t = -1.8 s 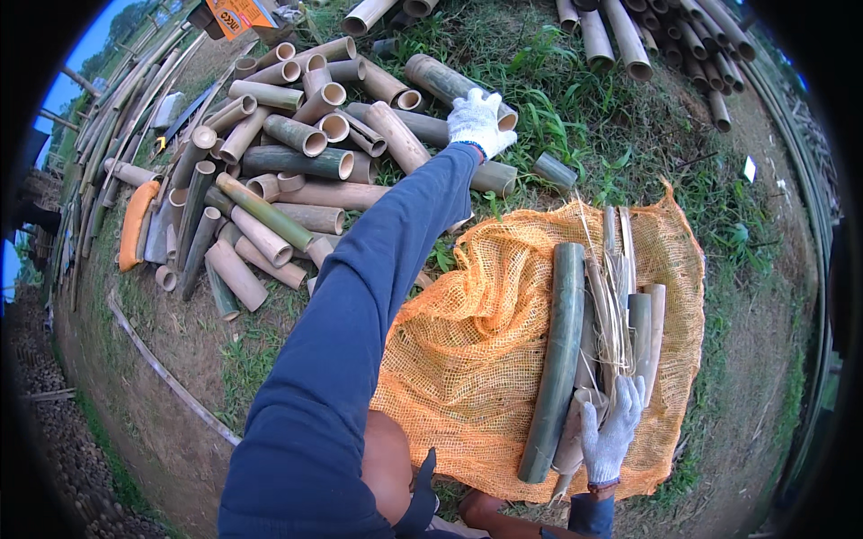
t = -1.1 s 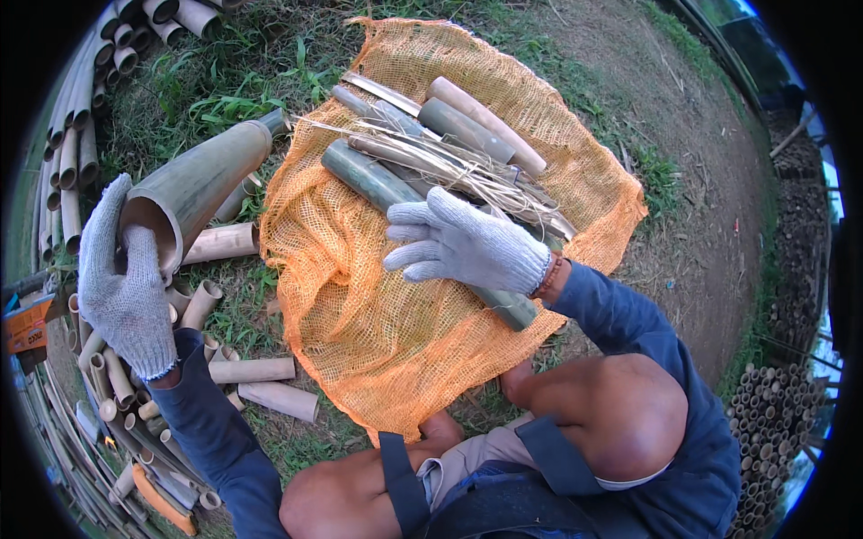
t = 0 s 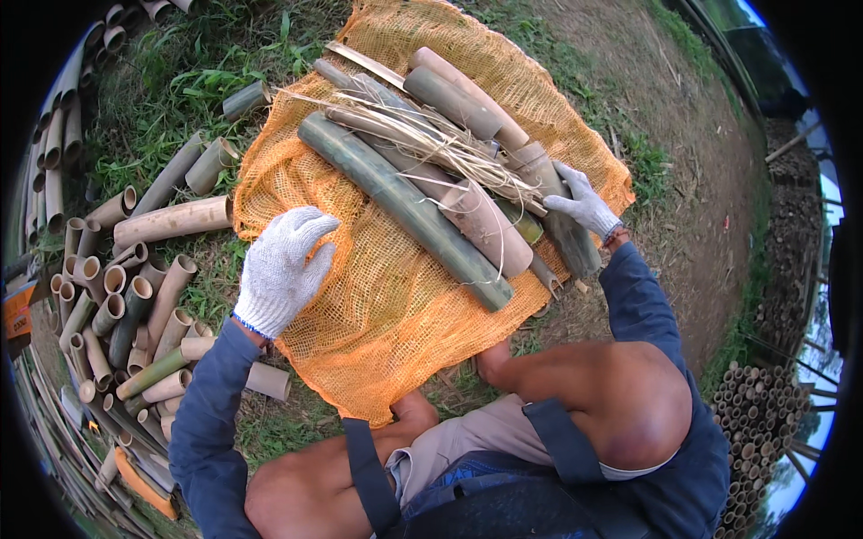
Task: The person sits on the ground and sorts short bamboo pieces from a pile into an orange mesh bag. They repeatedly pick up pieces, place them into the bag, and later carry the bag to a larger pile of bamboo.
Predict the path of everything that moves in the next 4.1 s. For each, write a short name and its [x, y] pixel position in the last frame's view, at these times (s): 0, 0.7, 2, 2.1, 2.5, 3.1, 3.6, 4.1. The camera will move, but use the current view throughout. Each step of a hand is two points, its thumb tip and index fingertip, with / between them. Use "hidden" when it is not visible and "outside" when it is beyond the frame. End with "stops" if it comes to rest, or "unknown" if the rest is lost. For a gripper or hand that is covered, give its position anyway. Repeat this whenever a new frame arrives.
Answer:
grey-green bamboo piece: [556, 209] [576, 190] hidden hidden hidden hidden hidden hidden
long grey-green bamboo piece: [169, 175] [178, 175] [461, 185] [467, 162] [426, 165] [426, 165] [420, 174] [417, 174]
left hand: [330, 249]/[333, 223] [187, 177]/[181, 159] [416, 297]/[441, 272] [350, 293]/[356, 264] [192, 334]/[171, 335] [164, 394]/[144, 406] [155, 389]/[143, 393] [164, 370]/[144, 389]
right hand: [549, 200]/[559, 161] [561, 138]/[558, 132] [438, 174]/[437, 134] [441, 177]/[448, 117] [402, 182]/[400, 129] [445, 201]/[421, 164] [438, 219]/[431, 175] [456, 226]/[453, 183]

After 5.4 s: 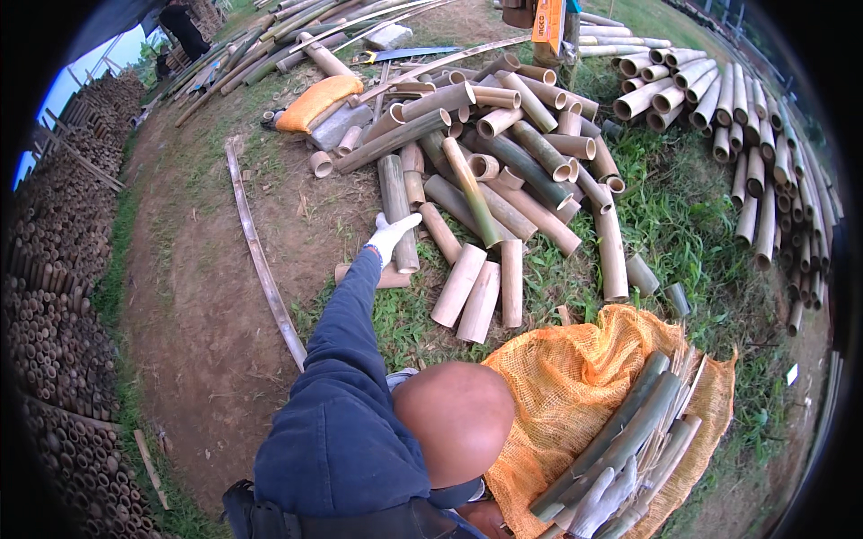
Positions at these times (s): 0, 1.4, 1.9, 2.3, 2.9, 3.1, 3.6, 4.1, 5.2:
long grey-green bamboo piece: [627, 445] [657, 468] stops
long green spotted bamboo piece: [396, 213] [637, 434] [627, 448] [640, 435] stops
dark green bamboo piece: [519, 166] [519, 166] [519, 166] [519, 166] [518, 163] [520, 165] [618, 411] [652, 493] hidden
left hand: [419, 221]/[384, 216] [561, 492]/[596, 433] [537, 499]/[582, 462] [561, 370]/[572, 352] [562, 196]/[576, 188] [564, 208]/[579, 202] [577, 463]/[601, 485] [566, 253]/[577, 221] [561, 245]/[566, 248]
right hand: [611, 471]/[632, 462] [657, 461]/[676, 460] [623, 455]/[639, 445] [652, 510]/[672, 509] [654, 514]/[657, 510] [665, 511]/[672, 506] [636, 426]/[605, 415] [648, 500]/[672, 496] [641, 476]/[667, 465]

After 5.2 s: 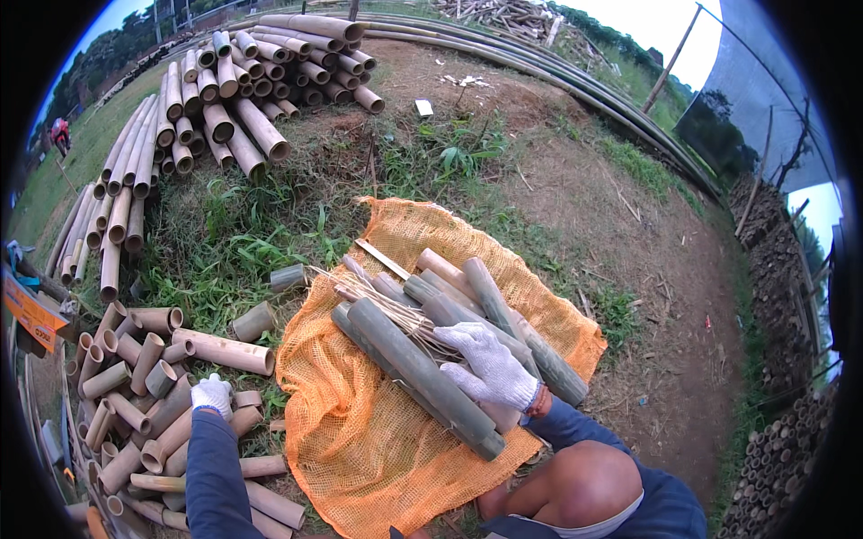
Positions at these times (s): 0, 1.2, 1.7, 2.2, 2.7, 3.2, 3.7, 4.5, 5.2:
long tan bamboo piece: [182, 429] [433, 343] [439, 357] stops
thick pale bamboo piece: [224, 352] [224, 352] [225, 347] [407, 381] [473, 294] stops
thick brown bamboo piece with a node: hidden [165, 412] [165, 412] [165, 412] [165, 412] [165, 412] [166, 420] [443, 362] [450, 345]
left hand: [224, 398]/[226, 393] [293, 412]/[287, 389] [247, 358]/[255, 331] [420, 457]/[452, 450] [302, 407]/[290, 382] [235, 396]/[219, 371] [195, 390]/[188, 373] [421, 467]/[435, 451] [247, 432]/[236, 405]
right hand: [450, 373]/[444, 335] [467, 400]/[474, 343] [469, 390]/[463, 359] [424, 352]/[397, 354] [465, 288]/[474, 257] [514, 263]/[508, 253] [548, 286]/[539, 274] [448, 348]/[444, 340] [457, 362]/[471, 312]

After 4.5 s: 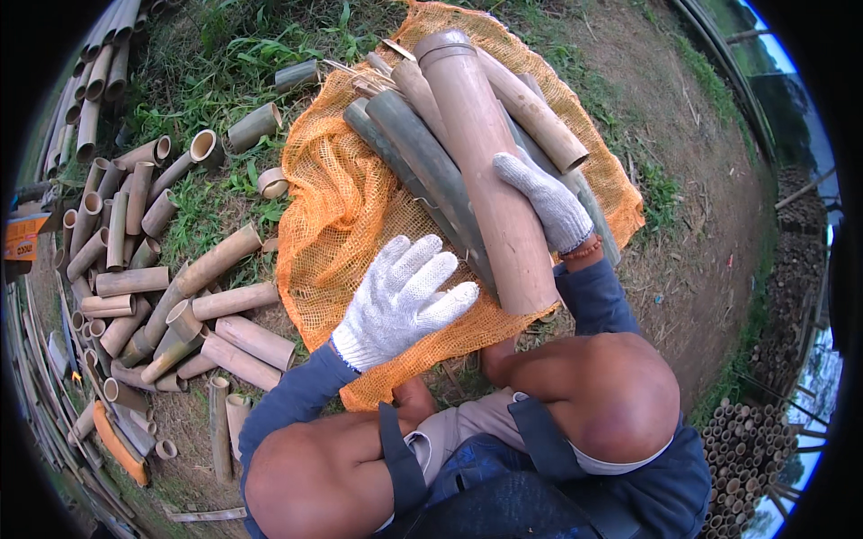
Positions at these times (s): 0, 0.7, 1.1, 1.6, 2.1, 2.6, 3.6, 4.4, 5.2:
thick brown bamboo piece with a node: [485, 172] [491, 158] [495, 162] [490, 164] [442, 192] [410, 201] [402, 219] stops
mottled green-brown bamboo piece: [218, 260] [222, 254] [204, 207] [122, 282] [250, 225] [379, 231] [422, 148] [406, 160] [406, 160]
short pale bamboo piece: [241, 362] [241, 362] [241, 362] [241, 362] [241, 362] [241, 362] [234, 371] [284, 313] [395, 283]
short pale bamboo piece: [255, 342] [255, 342] [255, 342] [255, 342] [255, 342] [255, 342] [258, 333] [251, 308] [432, 246]
left hand: [435, 303]/[458, 285] [237, 259]/[226, 230] [236, 218]/[191, 200] [68, 292]/[78, 236] [202, 222]/[213, 186] [370, 199]/[359, 195] [283, 330]/[217, 354] [258, 306]/[252, 296] [395, 321]/[383, 252]
right hand: [496, 156]/[485, 150] [495, 182]/[520, 129] [493, 191]/[523, 133] [489, 193]/[518, 135] [447, 221]/[470, 154] [413, 234]/[421, 183] [452, 199]/[447, 158] [400, 313]/[380, 279] [433, 243]/[424, 190]

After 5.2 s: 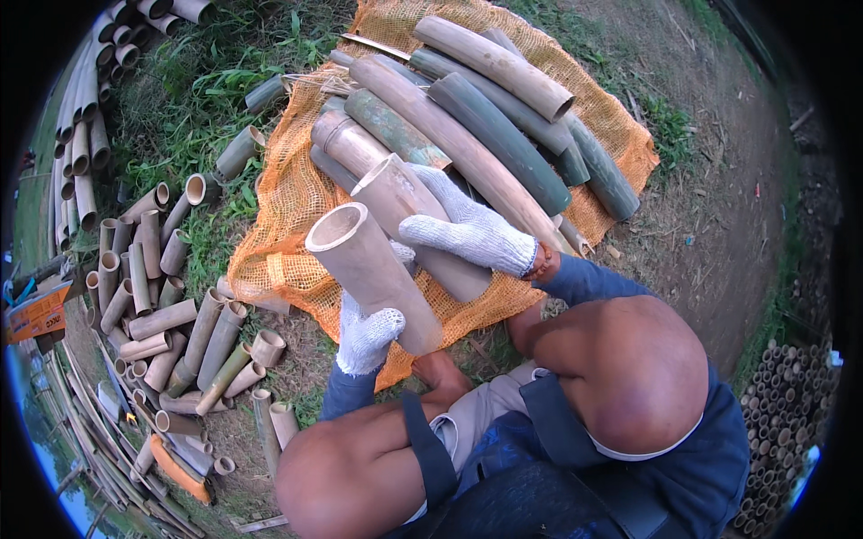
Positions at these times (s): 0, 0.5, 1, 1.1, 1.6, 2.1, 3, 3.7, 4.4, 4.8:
orange mesh bag: [431, 182] [431, 182] [431, 182] [431, 182] [427, 200] [438, 177] [438, 188] [424, 223] [420, 201] [418, 152]
short pale bamboo piece: [375, 278] [384, 144] [358, 166] [358, 166] [358, 166] [260, 171] [377, 207] [369, 205] stops
short pale bamboo piece: [422, 229] [476, 217] [471, 233] stops
left hand: [389, 313]/[377, 244] [403, 164]/[349, 146] [325, 249]/[274, 246] [306, 270]/[253, 281] [255, 273]/[249, 272] [261, 200]/[228, 183] [413, 249]/[363, 209] [359, 282]/[313, 260] [406, 343]/[396, 319] [488, 230]/[490, 201]
right hand: [411, 228]/[404, 174] [465, 207]/[467, 160] [612, 94]/[630, 88] [637, 113]/[657, 125] [653, 127]/[644, 123] [656, 140]/[651, 136] [654, 112]/[637, 119] [636, 161]/[635, 156] [654, 128]/[645, 124] [567, 180]/[552, 147]

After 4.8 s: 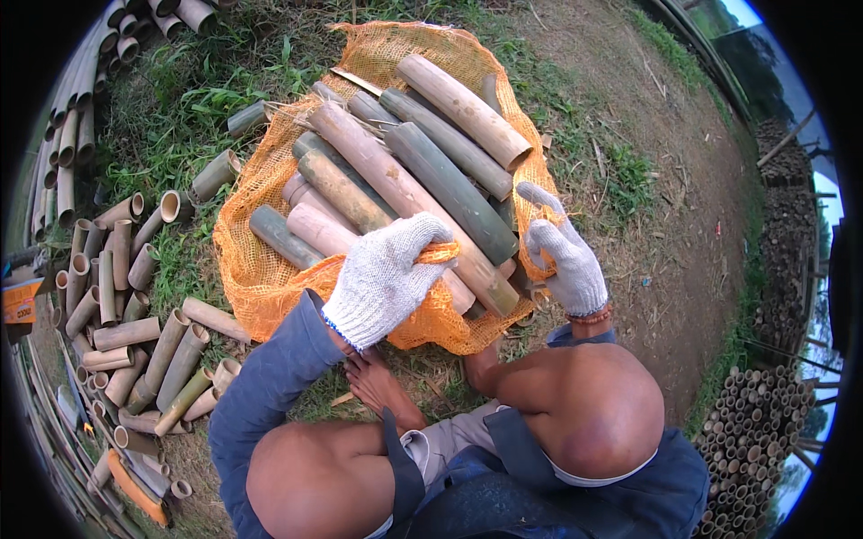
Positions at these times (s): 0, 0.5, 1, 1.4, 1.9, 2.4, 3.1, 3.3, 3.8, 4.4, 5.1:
orange mesh bag: [384, 195] [403, 198] [420, 174] [436, 145] [441, 136] [431, 146] [443, 120] hidden hidden hidden hidden
long grey-green bamboo piece: [446, 143] [446, 143] [446, 143] [446, 143] [446, 143] [446, 143] [448, 121] hidden hidden hidden hidden
dark green bamboo piece: [453, 191] [453, 191] [453, 191] [453, 191] [453, 191] [453, 191] [469, 163] hidden hidden hidden hidden
long tan bamboo piece: [411, 199] [411, 199] [411, 199] hidden hidden hidden [484, 243] [767, 176] hidden hidden hidden
thick pale bamboo piece: [464, 110] [464, 110] [464, 110] [464, 110] [464, 110] [464, 110] [461, 80] hidden hidden hidden hidden
short pale bamboo piece: [328, 233] [328, 233] [328, 233] [328, 233] hidden hidden [366, 215] [413, 133] hidden hidden hidden
left hand: [445, 277]/[448, 249] [343, 261]/[328, 217] [267, 263]/[256, 248] [344, 46]/[375, 17] [378, 94]/[429, 35] [366, 79]/[393, 52] [252, 87]/[265, 67] unknown
right hand: [522, 230]/[512, 197] [464, 261]/[457, 247] [467, 274]/[455, 257] [469, 272]/[463, 252] [468, 261]/[452, 255] [461, 257]/[446, 264] [574, 266]/[559, 283] unknown

